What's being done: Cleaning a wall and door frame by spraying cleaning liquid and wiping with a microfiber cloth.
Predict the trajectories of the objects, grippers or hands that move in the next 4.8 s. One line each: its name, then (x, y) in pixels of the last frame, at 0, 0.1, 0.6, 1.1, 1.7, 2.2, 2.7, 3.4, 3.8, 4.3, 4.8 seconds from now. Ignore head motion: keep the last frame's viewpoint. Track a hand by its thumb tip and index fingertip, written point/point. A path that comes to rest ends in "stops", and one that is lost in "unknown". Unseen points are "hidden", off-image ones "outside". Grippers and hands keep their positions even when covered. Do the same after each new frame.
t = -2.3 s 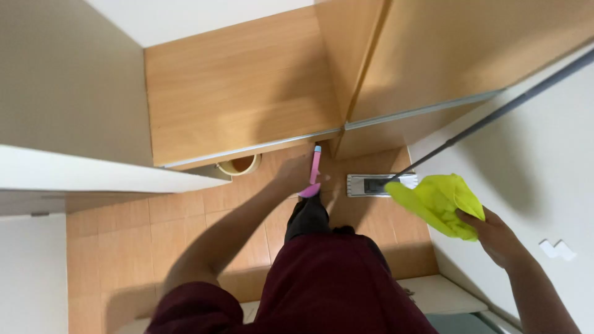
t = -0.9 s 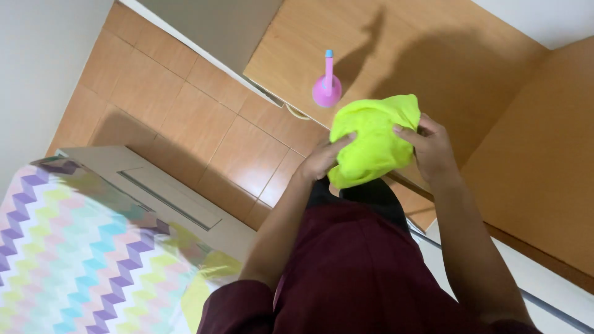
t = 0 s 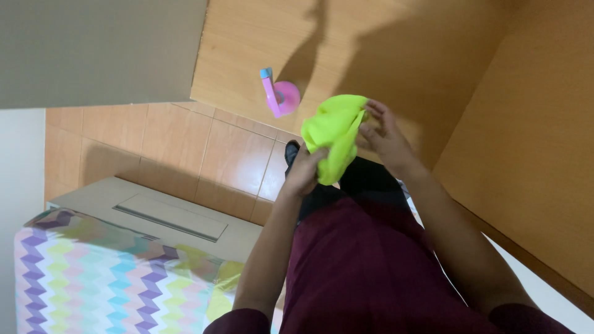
neon yellow microfiber cloth: (334, 135) (333, 134) (363, 132) (369, 131) (296, 177) (336, 149) (351, 157) (295, 189) (301, 179) (303, 200) (281, 248)
pink spray bottle: (282, 96) (282, 96) (282, 96) (282, 96) (282, 96) (282, 96) (282, 96) (334, 49) (341, 50) (349, 40) (349, 40)
left hand: (329, 151)/(331, 135) (333, 154)/(326, 132) (315, 143)/(316, 134) (281, 154)/(284, 140) (232, 215)/(237, 193) (280, 136)/(283, 127) (346, 180)/(317, 140) (297, 192)/(295, 183) (304, 187)/(300, 175) (261, 222)/(258, 208) (209, 288)/(210, 272)
right hand: (363, 123)/(364, 107) (360, 129)/(360, 117) (400, 113)/(391, 102) (456, 84)/(463, 91) (358, 167)/(343, 156) (379, 140)/(369, 132) (361, 167)/(357, 165) (365, 50)/(362, 31) (331, 85)/(319, 38) (338, 168)/(321, 150) (321, 179)/(309, 182)

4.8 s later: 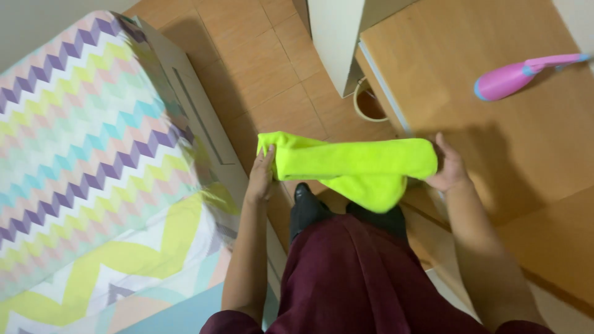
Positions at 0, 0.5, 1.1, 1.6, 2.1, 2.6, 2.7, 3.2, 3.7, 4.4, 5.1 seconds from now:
neon yellow microfiber cloth: (353, 165) (309, 135) (298, 144) (291, 145) (305, 145) (283, 162) (284, 150) (277, 147) (292, 140) (321, 177) (317, 162)
left hand: (272, 146)/(279, 139) (225, 146)/(238, 141) (195, 123)/(187, 122) (185, 116)/(180, 112) (295, 153)/(299, 149) (286, 174)/(287, 159) (289, 177)/(288, 158) (228, 147)/(236, 137) (252, 127)/(271, 108) (298, 170)/(306, 173) (273, 150)/(295, 152)
right hand: (438, 136)/(415, 137) (364, 164)/(343, 155) (398, 146)/(396, 147) (397, 154)/(399, 149) (314, 158)/(320, 151) (296, 164)/(297, 157) (297, 162)/(303, 155) (318, 165)/(328, 153) (317, 143)/(316, 103) (342, 168)/(339, 163) (356, 149)/(340, 148)

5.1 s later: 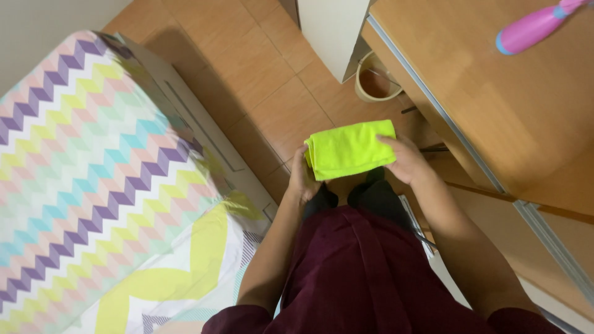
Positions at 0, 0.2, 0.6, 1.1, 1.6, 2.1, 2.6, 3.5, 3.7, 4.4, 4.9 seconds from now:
neon yellow microfiber cloth: (351, 149) (347, 157) (334, 166) (337, 176) (328, 183) (333, 175) (345, 180) (362, 182) (350, 185) (336, 172) (350, 173)
cream plastic bucket: (378, 78) (378, 78) (373, 85) (379, 100) (397, 110) (351, 138) (329, 154) stops
left hand: (304, 144)/(323, 143) (332, 156)/(331, 155) (340, 169)/(333, 166) (344, 184)/(339, 178) (333, 192)/(329, 186) (338, 188)/(335, 177) (335, 194)/(340, 186) (346, 179)/(348, 169) (335, 176)/(339, 171) (343, 173)/(341, 172) (340, 184)/(340, 177)
right hand: (390, 128)/(372, 130) (370, 144)/(366, 138) (380, 107)/(390, 95) (375, 115)/(382, 100) (376, 119)/(376, 113) (343, 164)/(340, 161) (340, 165)/(332, 181) (359, 168)/(347, 187) (350, 185)/(342, 193) (332, 162)/(337, 160) (355, 174)/(349, 167)

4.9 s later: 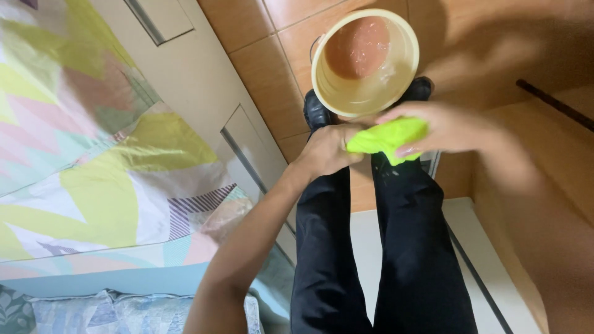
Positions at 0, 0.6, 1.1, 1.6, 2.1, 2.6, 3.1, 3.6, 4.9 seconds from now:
neon yellow microfiber cloth: (388, 139) (376, 135) (364, 130) (370, 133) (387, 151) (363, 92) (354, 82) (357, 99) (354, 148)
left hand: (361, 157)/(366, 140) (348, 128)/(354, 120) (379, 146)/(367, 143) (376, 132)/(373, 150) (357, 123)/(370, 112) (360, 98)/(356, 93) (361, 93)/(360, 94) (368, 116)/(361, 115) (343, 121)/(343, 115)
right hand: (398, 147)/(390, 117) (385, 160)/(388, 147) (372, 104)/(380, 102) (374, 103)/(391, 107) (387, 120)/(351, 137) (374, 98)/(378, 84) (369, 82)/(371, 68) (366, 86)/(369, 82) (350, 177)/(351, 175)

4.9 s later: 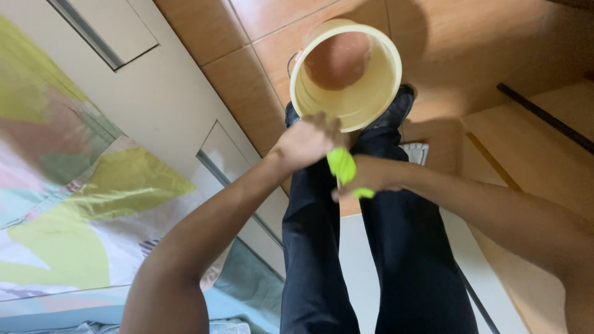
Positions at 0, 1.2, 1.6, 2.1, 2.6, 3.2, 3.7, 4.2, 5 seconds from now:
neon yellow microfiber cloth: (343, 167) (347, 129) (352, 129) (353, 131) (335, 102) (328, 106) (371, 93) (406, 75) outside
cream plastic bucket: (345, 76) (345, 76) (345, 76) (345, 76) (345, 76) (324, 60) (423, 6) outside outside
left hand: (330, 141)/(329, 134) (354, 150)/(348, 146) (360, 153)/(352, 148) (352, 140)/(343, 128) (353, 106)/(349, 100) (341, 106)/(339, 100) (389, 97)/(383, 94) (424, 82)/(411, 70) outside
right hand: (341, 197)/(341, 193) (355, 116)/(357, 113) (353, 120)/(361, 115) (359, 124)/(364, 120) (345, 139)/(352, 112) (349, 77)/(364, 64) (413, 49)/(412, 44) outside outside/(487, 323)

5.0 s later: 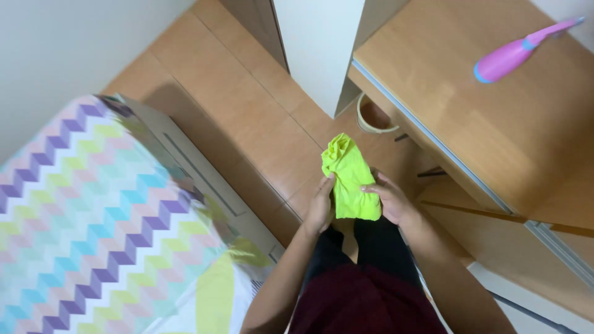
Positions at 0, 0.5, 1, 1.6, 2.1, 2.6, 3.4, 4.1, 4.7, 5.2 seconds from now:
neon yellow microfiber cloth: (351, 178) (369, 162) (383, 166) (395, 184) (397, 184) (406, 185) (376, 173) (432, 154) (368, 135) (275, 73)
pink spray bottle: (509, 58) (509, 58) (509, 58) (509, 58) (509, 58) (509, 58) (509, 58) (509, 58) (474, 71) (353, 83)
left hand: (332, 175)/(345, 168) (355, 161)/(378, 155) (374, 167)/(376, 151) (351, 162)/(365, 156) (349, 180)/(347, 164) (368, 185)/(383, 184) (356, 171)/(362, 171) (426, 164)/(415, 172) (363, 139)/(356, 148) (278, 75)/(272, 84)
right hand: (363, 184)/(357, 170) (375, 178)/(391, 149) (389, 178)/(380, 159) (440, 168)/(430, 154) (441, 171)/(421, 165) (433, 176)/(417, 170) (444, 190)/(432, 177) (525, 97)/(582, 78) (488, 56)/(529, 31) (347, 54)/(367, 25)

